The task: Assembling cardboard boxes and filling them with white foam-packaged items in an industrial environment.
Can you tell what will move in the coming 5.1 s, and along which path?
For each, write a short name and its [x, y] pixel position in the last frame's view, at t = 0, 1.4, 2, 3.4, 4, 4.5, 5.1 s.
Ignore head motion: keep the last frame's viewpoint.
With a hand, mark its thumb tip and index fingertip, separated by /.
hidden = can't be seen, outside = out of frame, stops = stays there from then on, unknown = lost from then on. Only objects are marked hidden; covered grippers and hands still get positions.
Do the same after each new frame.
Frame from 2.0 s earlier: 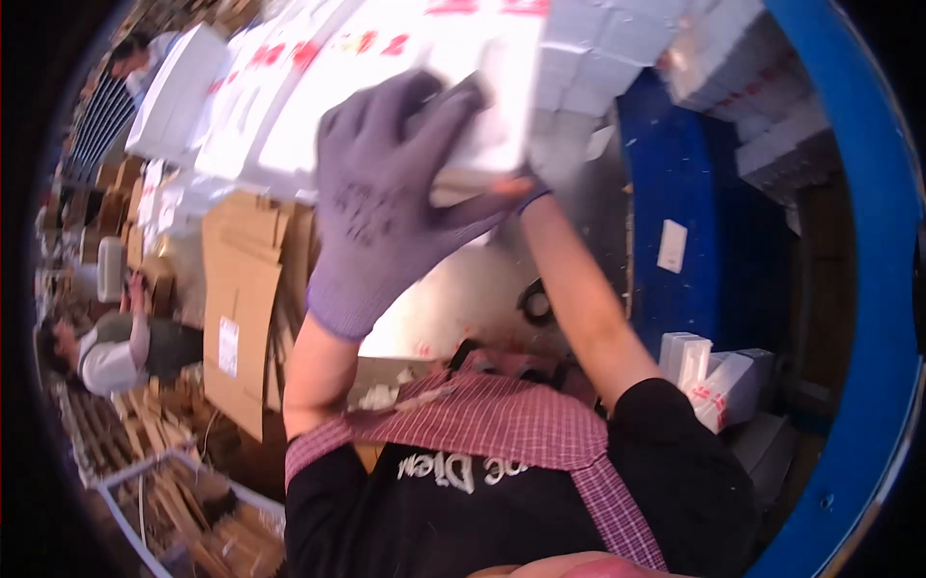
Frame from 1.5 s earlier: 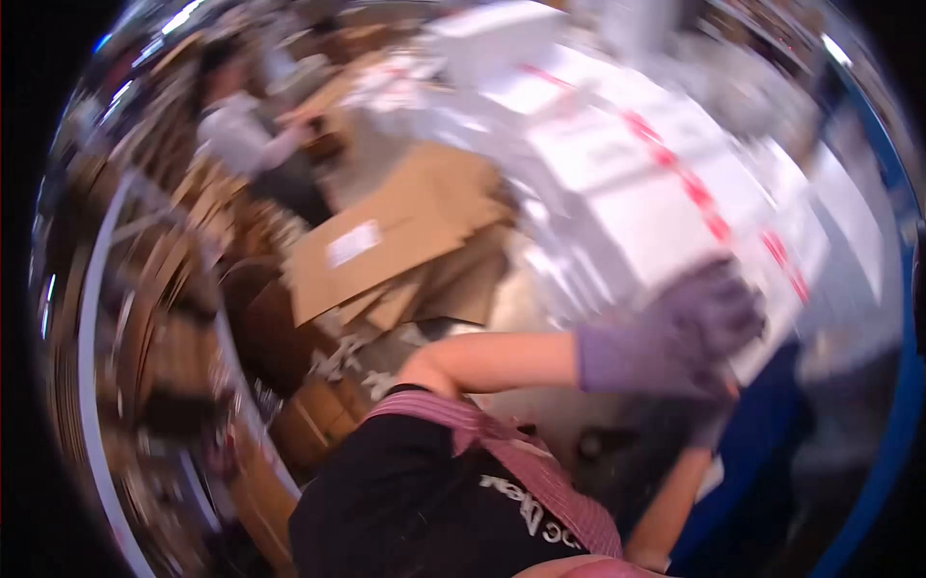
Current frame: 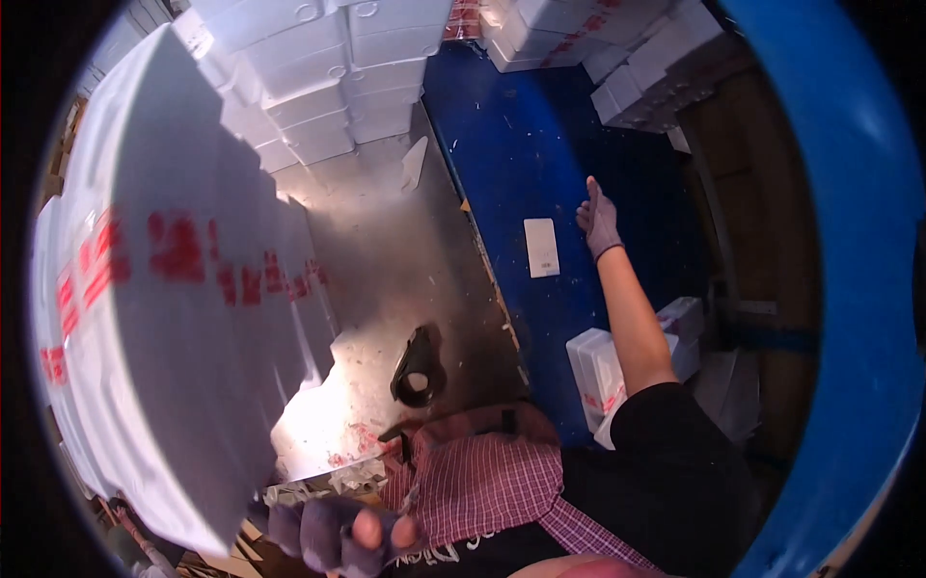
white foam bottle pack with red tape: hidden hidden hidden [446, 212] [318, 231] [321, 245] hidden
white foam bottle pack with red tape: hidden [650, 124] [621, 165] [589, 302] [355, 227] stops
white foam bottle pack with red tape: hidden hidden hidden [560, 61] [560, 61] [574, 178] [295, 225]
left hand: [394, 520]/[350, 510] [430, 288]/[413, 276] [383, 381]/[369, 353] [452, 302]/[410, 252] [379, 308]/[340, 275] [388, 304]/[348, 269] [382, 327]/[352, 276]
right hand: [602, 182]/[597, 199] [621, 134]/[605, 123] [587, 187]/[567, 171] [601, 296]/[601, 283] [469, 156]/[512, 153] [587, 170]/[590, 162] [480, 241]/[497, 215]

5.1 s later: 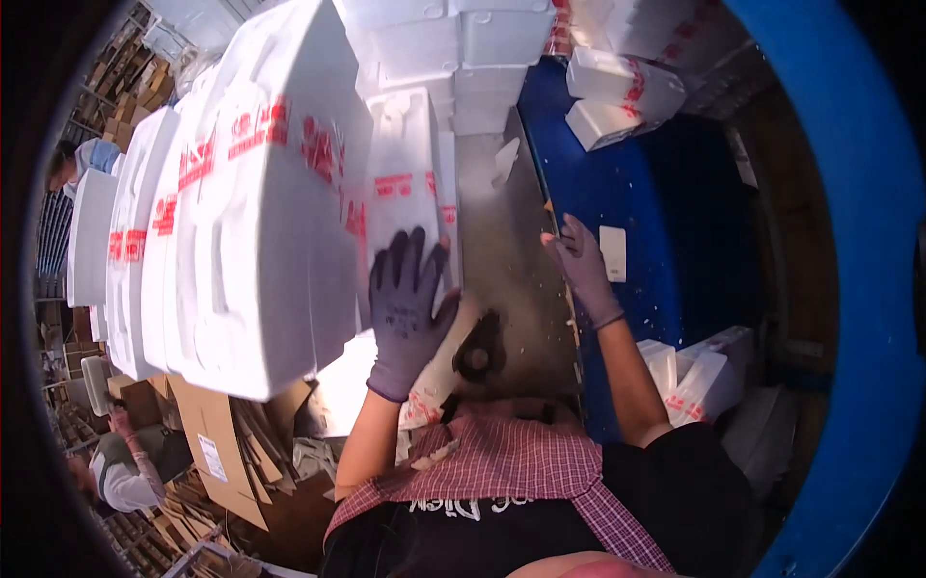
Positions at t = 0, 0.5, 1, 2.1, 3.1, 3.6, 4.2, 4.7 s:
white foam bottle pack with red tape: [268, 181] [268, 181] [268, 181] [268, 181] [268, 181] [268, 181] [268, 181] [208, 233]
white foam bottle pack with red tape: [625, 82] [598, 80] [603, 160] [375, 196] [396, 177] [377, 193] [300, 437] hidden
white foam bottle pack with red tape: [605, 124] [605, 124] [605, 124] [594, 119] [594, 139] [610, 201] [411, 202] [340, 214]
left hand: [456, 293]/[439, 242] [464, 315]/[442, 271] [465, 314]/[434, 260] [441, 363]/[439, 322] [461, 351]/[456, 304] [453, 365]/[446, 324] [286, 405]/[175, 381] [239, 396]/[155, 361]
right hand: [546, 239]/[562, 218] [595, 97]/[587, 52] [627, 145]/[651, 118] [585, 133]/[577, 131] [631, 131]/[626, 111] [647, 192]/[620, 184] [539, 182]/[484, 162] [434, 160]/[403, 135]

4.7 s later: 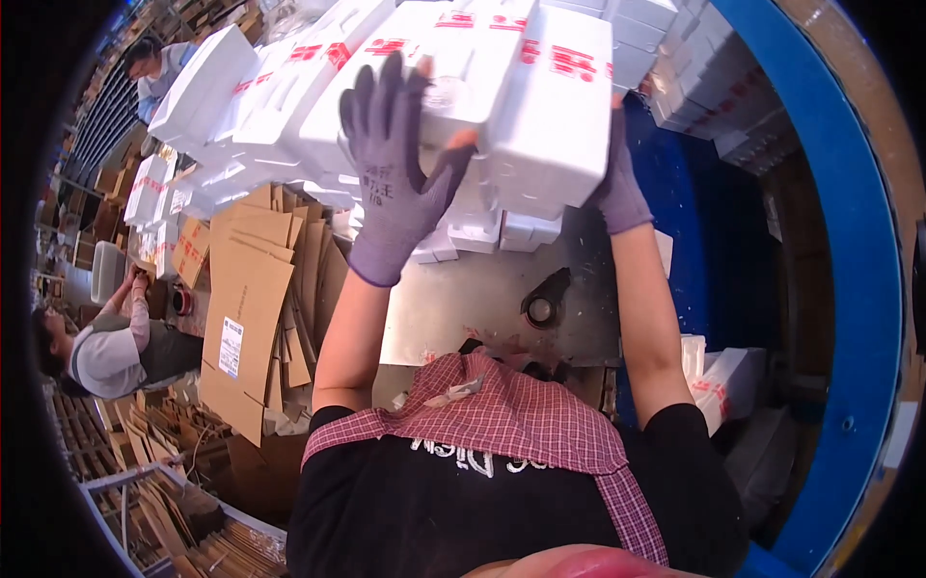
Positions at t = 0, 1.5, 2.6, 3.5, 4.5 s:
white foam bottle pack with red tape: [466, 65] [459, 90] stops
white foam bottle pack with red tape: [557, 101] [536, 124] stops
white foam bottle pack with red tape: [719, 387] [727, 349] [661, 204] [652, 203] [652, 203]
white foam bottle pack with red tape: [692, 361] [692, 361] [692, 361] [733, 305] [581, 183]
white foam bottle pack with red tape: [750, 373] [750, 373] [750, 373] [750, 373] [728, 331]
left hand: [474, 147]/[436, 77] [529, 166]/[539, 121] [501, 149]/[515, 106] [543, 168]/[555, 121] [542, 167]/[555, 114]
right hand: [610, 101]/[573, 92] [696, 351]/[727, 360] [626, 221]/[627, 227] [716, 309]/[731, 304] [733, 324]/[729, 322]

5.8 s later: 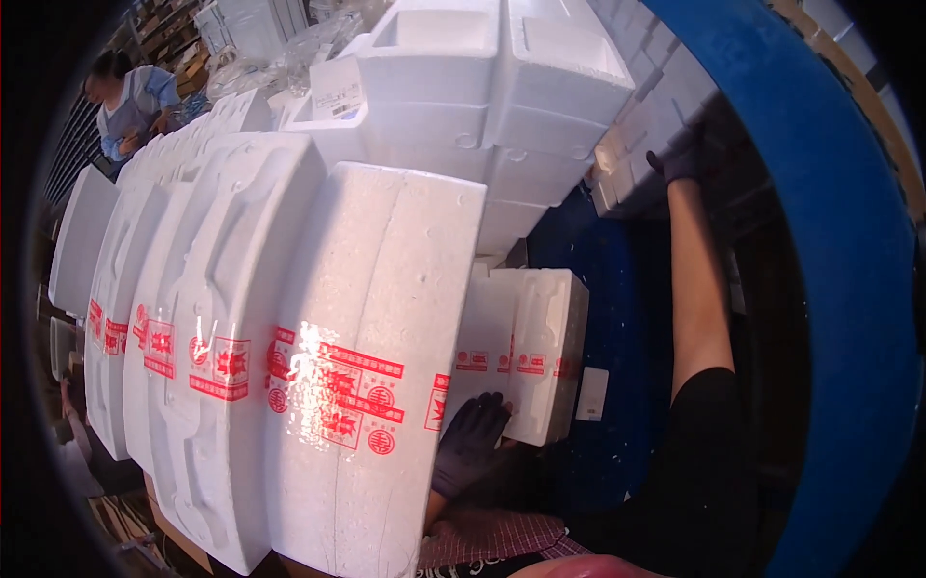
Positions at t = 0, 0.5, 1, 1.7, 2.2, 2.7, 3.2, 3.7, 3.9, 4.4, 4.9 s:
white foam bottle pack with red tape: hidden [702, 160] [725, 386] [496, 388] [489, 377] [506, 359] [491, 354] [488, 363] [482, 360] hidden hidden
white foam bottle pack with red tape: hidden hidden [636, 409] [638, 422] [613, 404] [611, 394] [611, 394] [611, 394] [607, 396] [617, 360] [578, 431]
white foam bottle pack with red tape: hidden hidden [649, 347] [649, 347] [649, 347] [693, 302] [662, 296] [626, 373] [552, 373] [552, 373] hidden
brown cardboard box: [193, 504] [193, 504] [193, 504] [193, 504] [193, 504] [193, 504] [193, 504] [193, 504] [193, 504] [193, 504] [176, 496]
left hand: [513, 441]/[509, 407] [522, 440]/[518, 403] [524, 478]/[526, 440] [519, 412]/[519, 366] [531, 379]/[524, 339] [540, 431]/[540, 405] [534, 429]/[542, 396] [543, 424]/[552, 392] [523, 464]/[531, 426] [519, 463]/[515, 426] [217, 449]/[188, 437]
right hand: [648, 160]/[674, 123] [724, 233]/[744, 205] [715, 448]/[700, 413] [627, 444]/[671, 405] [636, 434]/[660, 394] [654, 285]/[672, 261] [675, 296]/[682, 277] [642, 363]/[664, 352] [634, 360]/[631, 349] [650, 373]/[637, 369] [628, 466]/[636, 449]

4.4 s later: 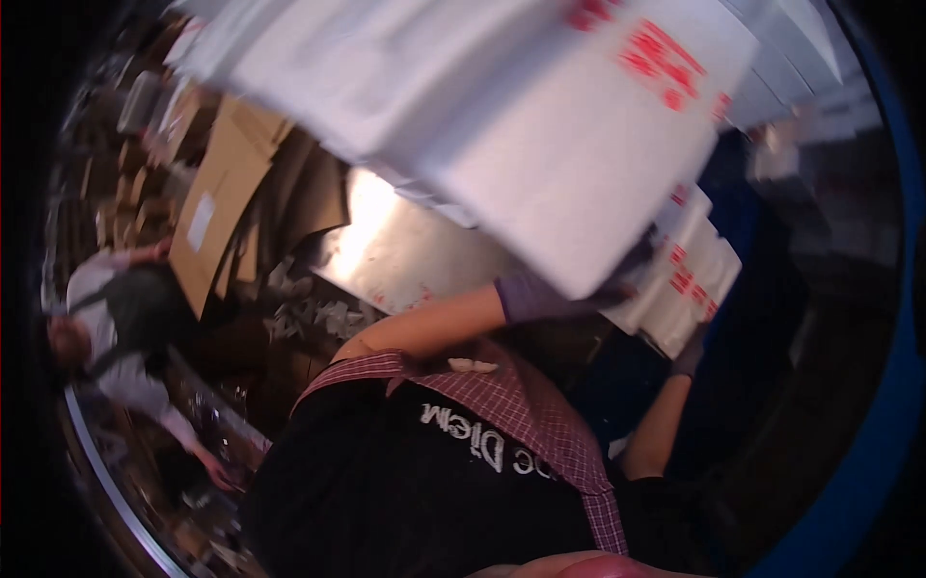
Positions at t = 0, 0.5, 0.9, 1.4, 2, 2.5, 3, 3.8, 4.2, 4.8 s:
white foam bottle pack with red tape: [694, 289] [681, 303] stops
brown cardboard box: [217, 202] [185, 231] [123, 247] [201, 270] [306, 329] [262, 299] [294, 303] [305, 301] [258, 315] [319, 314]
left hand: [618, 306]/[638, 264] [269, 190]/[242, 169] [177, 222]/[165, 202] [269, 193]/[289, 182] [330, 212]/[346, 205] [309, 191]/[308, 173] [324, 214]/[315, 167] [335, 218]/[348, 206] [308, 201]/[310, 178] [337, 322]/[339, 288]
right hand: [709, 322]/[696, 315] [685, 374]/[693, 365] [392, 323]/[427, 293] [372, 362]/[389, 346] [421, 421]/[436, 404] [412, 379]/[431, 360] [474, 358]/[480, 356] [385, 306]/[406, 305] [373, 326]/[402, 286] [408, 359]/[461, 327]

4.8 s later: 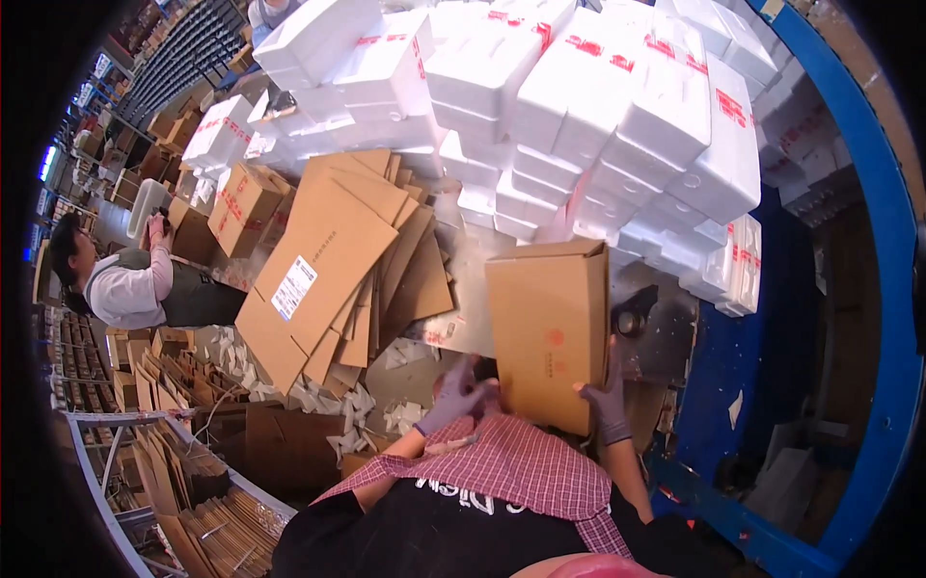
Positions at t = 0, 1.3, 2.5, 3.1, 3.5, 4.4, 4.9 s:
brown cardboard box: [547, 335] [546, 359] [554, 332] [551, 326] [542, 330] [542, 327] [537, 324]
left hand: [489, 387]/[474, 359] [471, 408]/[490, 391] [485, 363]/[480, 339] [461, 321]/[453, 313] [483, 305]/[468, 282] [486, 305]/[470, 279] [483, 299]/[470, 273]
right hand: [580, 386]/[616, 339] [526, 397]/[535, 369] [632, 323]/[638, 326] [625, 326]/[631, 329] [615, 345]/[623, 346] [622, 343]/[629, 344] [612, 354]/[618, 357]

